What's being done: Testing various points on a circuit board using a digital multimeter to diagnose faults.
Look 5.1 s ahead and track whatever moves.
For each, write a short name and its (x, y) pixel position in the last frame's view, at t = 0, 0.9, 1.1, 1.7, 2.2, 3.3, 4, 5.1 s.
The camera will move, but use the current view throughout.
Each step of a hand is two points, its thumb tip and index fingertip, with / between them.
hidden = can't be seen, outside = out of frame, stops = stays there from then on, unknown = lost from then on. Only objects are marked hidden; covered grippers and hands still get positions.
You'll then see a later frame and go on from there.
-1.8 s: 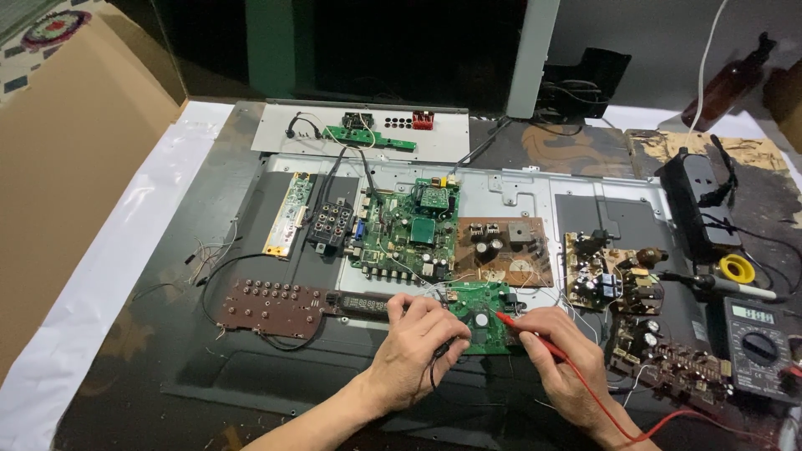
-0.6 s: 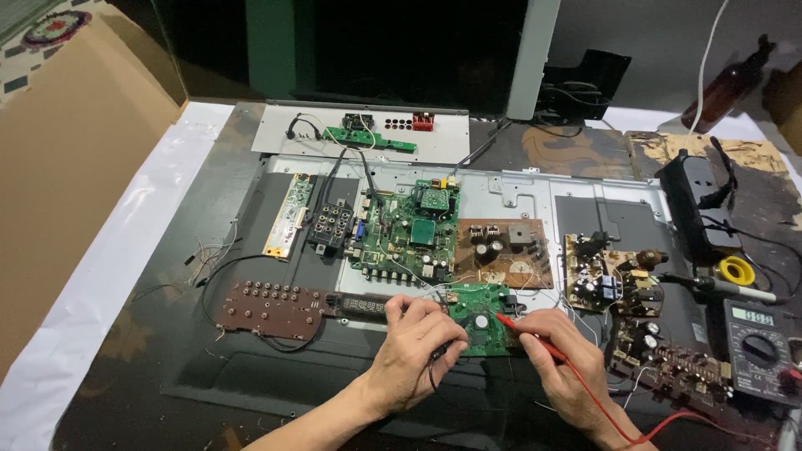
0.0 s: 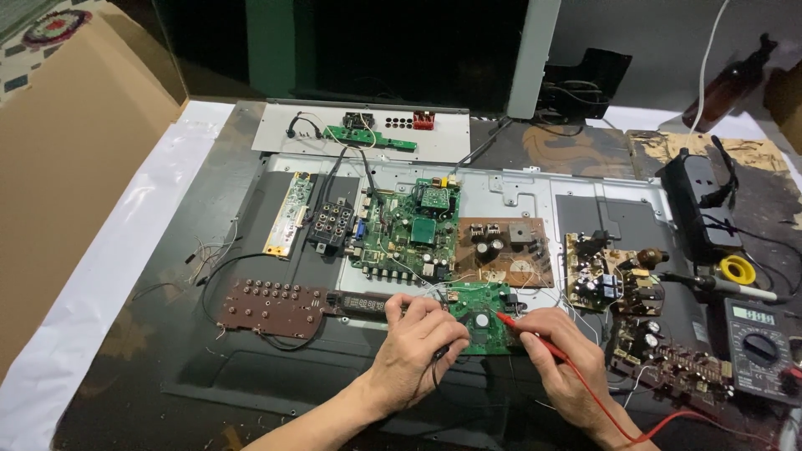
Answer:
left hand: (466, 338)/(462, 341) (470, 341)/(469, 340) (470, 341)/(468, 340) (469, 351)/(471, 336) (465, 339)/(467, 334) (463, 337)/(462, 333) (455, 329)/(454, 331) (452, 330)/(451, 335)

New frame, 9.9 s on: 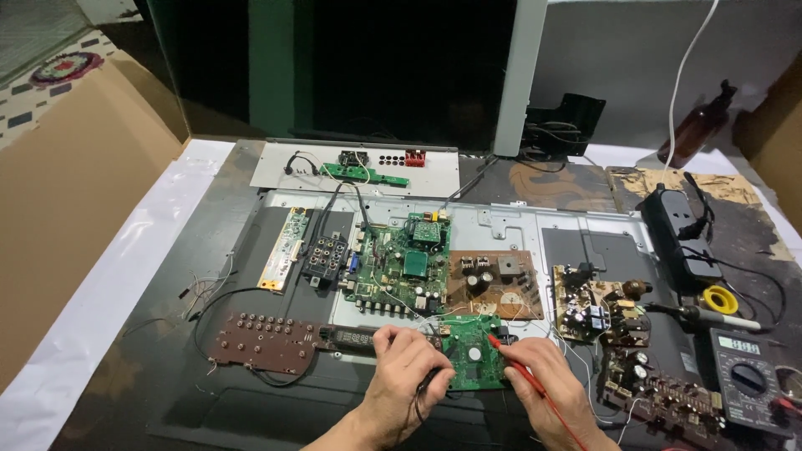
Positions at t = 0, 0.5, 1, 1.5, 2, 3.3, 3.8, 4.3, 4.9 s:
right hand: (508, 371)/(500, 348) (510, 369)/(503, 349) (508, 372)/(499, 353) (511, 370)/(504, 351) (517, 369)/(509, 352) (516, 375)/(505, 363) stops

